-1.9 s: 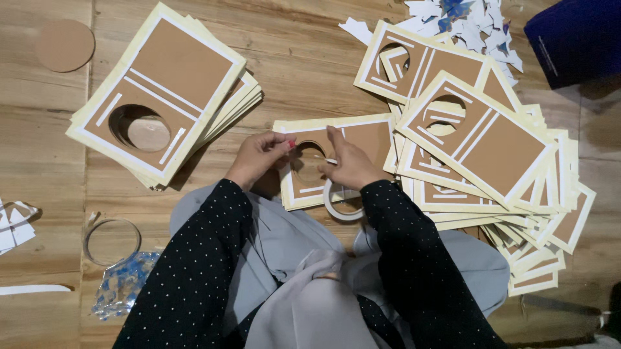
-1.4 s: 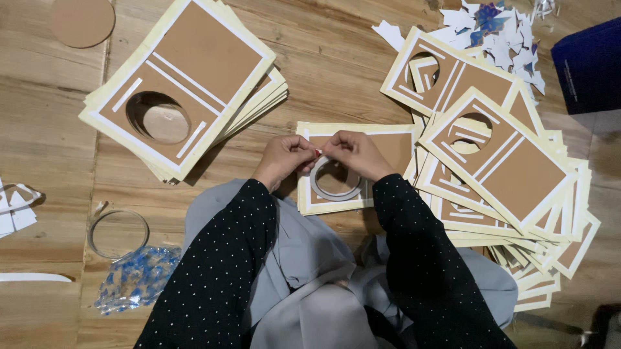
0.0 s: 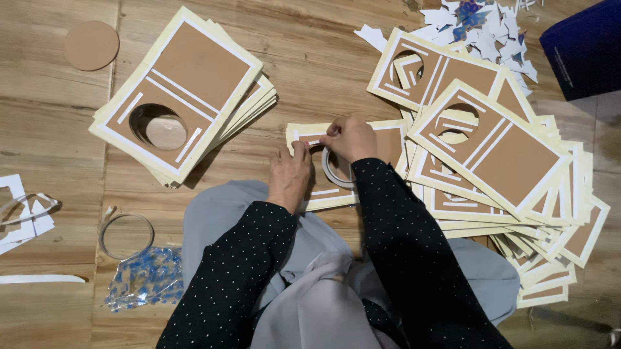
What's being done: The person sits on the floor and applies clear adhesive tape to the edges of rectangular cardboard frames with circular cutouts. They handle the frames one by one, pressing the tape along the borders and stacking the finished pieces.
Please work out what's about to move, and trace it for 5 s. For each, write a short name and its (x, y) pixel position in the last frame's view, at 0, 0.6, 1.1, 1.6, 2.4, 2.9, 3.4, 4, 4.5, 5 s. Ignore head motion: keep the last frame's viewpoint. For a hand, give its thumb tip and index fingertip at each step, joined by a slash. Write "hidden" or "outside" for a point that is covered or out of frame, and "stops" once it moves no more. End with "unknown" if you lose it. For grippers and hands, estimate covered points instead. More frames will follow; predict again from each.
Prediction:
white tape roll: (343, 165) (348, 165) (351, 163) (379, 203) (417, 216) (417, 226) (433, 249) (371, 245) (343, 208) (351, 212)
cardboard frame with round cutout: (347, 164) (346, 163) (346, 163) (348, 163) (346, 161) (343, 145) (417, 161) (460, 142) stops
left hand: (298, 158)/(305, 144) (298, 159)/(302, 145) (314, 154)/(326, 138) (305, 158)/(295, 127) (309, 142)/(298, 130) (272, 126)/(280, 110) (311, 150)/(323, 140) (302, 166)/(284, 147) (308, 190)/(310, 180) (267, 133)/(266, 136)
right hand: (323, 140)/(329, 136) (333, 141)/(337, 139) (339, 140)/(338, 140) (363, 149)/(373, 162) (405, 187)/(425, 155) (418, 198)/(437, 166) (444, 198)/(442, 213) (380, 217)/(376, 218) (325, 194)/(331, 184) (344, 181)/(344, 180)

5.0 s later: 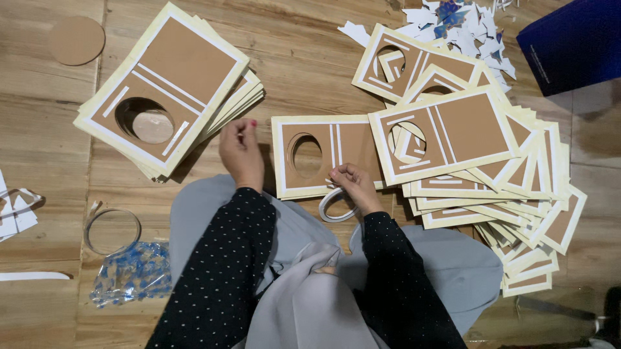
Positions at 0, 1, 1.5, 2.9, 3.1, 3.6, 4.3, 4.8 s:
white tape roll: (339, 204) (339, 202) (352, 208) (312, 185) (312, 174) (328, 150) (312, 184) (310, 174)
left hand: (253, 123)/(252, 127) (296, 144)/(290, 149) (294, 150)/(291, 156) (284, 174)/(278, 159) (281, 171)/(277, 158) (282, 171)/(275, 156) (292, 159)/(289, 149) (283, 158)/(281, 152)
right hand: (331, 173)/(331, 172) (329, 171)/(329, 170) (337, 179)/(338, 181) (280, 157)/(294, 161) (284, 144)/(301, 148) (286, 150)/(298, 141) (297, 142)/(300, 139) (309, 132)/(309, 131)

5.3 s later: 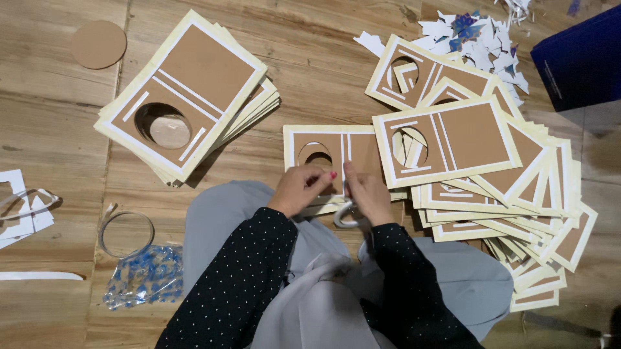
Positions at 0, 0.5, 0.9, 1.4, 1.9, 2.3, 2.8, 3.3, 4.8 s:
white tape roll: (352, 212) (336, 212) (337, 215) (331, 218) (343, 217) (347, 217) (348, 217) (366, 206) (372, 234)
left hand: (335, 172)/(329, 185) (325, 198)/(324, 189) (295, 188)/(291, 184) (303, 195)/(291, 186) (304, 190)/(288, 179) (301, 191)/(286, 177) (320, 205)/(327, 191) (317, 206)/(322, 196) (317, 209)/(325, 196)
right hand: (344, 163)/(346, 197) (332, 204)/(331, 198) (325, 195)/(327, 190) (323, 191)/(324, 189) (325, 196)/(331, 186) (332, 193)/(334, 189) (333, 189)/(336, 189) (334, 193)/(332, 189) (361, 183)/(361, 182)

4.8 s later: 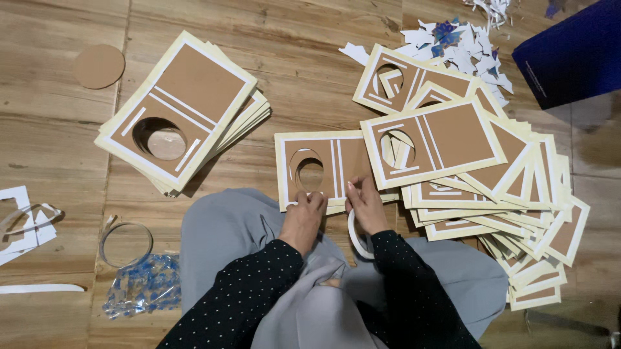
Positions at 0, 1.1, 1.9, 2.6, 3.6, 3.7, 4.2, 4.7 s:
white tape roll: (364, 234) (316, 171) (330, 161) (332, 170) (352, 140) (356, 140) (360, 245) (357, 262)
cardboard frame with round cutout: (336, 170) (332, 168) (331, 167) (331, 168) (331, 167) (330, 169) (336, 170) (346, 184)
left hand: (310, 212)/(318, 199) (284, 154)/(276, 143) (289, 147)/(278, 145) (288, 147)/(278, 145) (300, 165)/(309, 153) (300, 163)/(308, 147) (292, 166)/(275, 156) (295, 173)/(303, 166)
right hand: (350, 185)/(350, 184) (297, 152)/(301, 152) (306, 142)/(320, 138) (318, 148)/(321, 146) (317, 141)/(315, 141) (319, 139)/(317, 138) (341, 200)/(361, 193) (350, 201)/(351, 239)

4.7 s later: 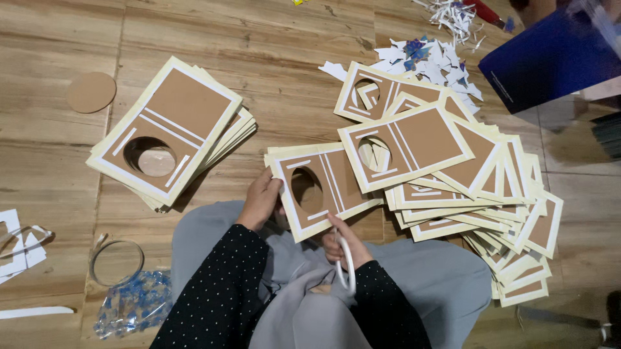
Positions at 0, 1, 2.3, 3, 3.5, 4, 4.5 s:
white tape roll: (344, 262) (454, 252) (491, 217) (314, 226) (315, 231) (340, 226) (347, 223)
cardboard frame with round cutout: (406, 146) (493, 180) (476, 184) stops
cardboard frame with round cutout: (330, 189) (314, 184) (474, 141) (331, 88) stops
left hand: (280, 180)/(288, 174) (260, 168)/(266, 169) (274, 179)/(271, 170) (283, 202)/(276, 194) (282, 209)/(265, 197) (328, 248)/(313, 204) (335, 258)/(334, 222)
right hand: (334, 204)/(337, 240) (473, 210)/(473, 226) (503, 173)/(508, 187) (303, 218)/(308, 211) (304, 210)/(304, 210) (339, 191)/(338, 193) (350, 188)/(348, 191)

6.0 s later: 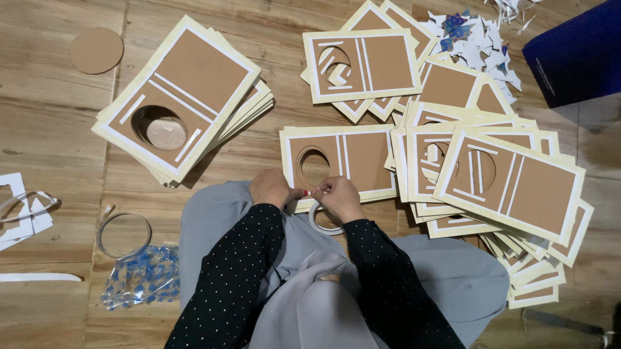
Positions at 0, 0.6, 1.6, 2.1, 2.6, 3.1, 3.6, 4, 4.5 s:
white tape roll: (330, 213) (342, 215) (347, 211) (344, 211) (356, 188) (331, 169) (325, 165) stops
left hand: (305, 195)/(280, 184) (304, 195)/(278, 181) (313, 206)/(325, 191) (312, 202)/(322, 191) (280, 162)/(281, 156) (284, 152)/(285, 151) (286, 149)/(286, 150) (290, 147)/(282, 148) (296, 145)/(278, 146)
right hand: (315, 192)/(317, 191) (326, 196)/(331, 193) (330, 191)/(333, 187) (344, 180)/(339, 178) (337, 157)/(344, 154) (306, 153)/(316, 153) (305, 148)/(308, 150) (306, 147)/(305, 149) (308, 142)/(309, 146)

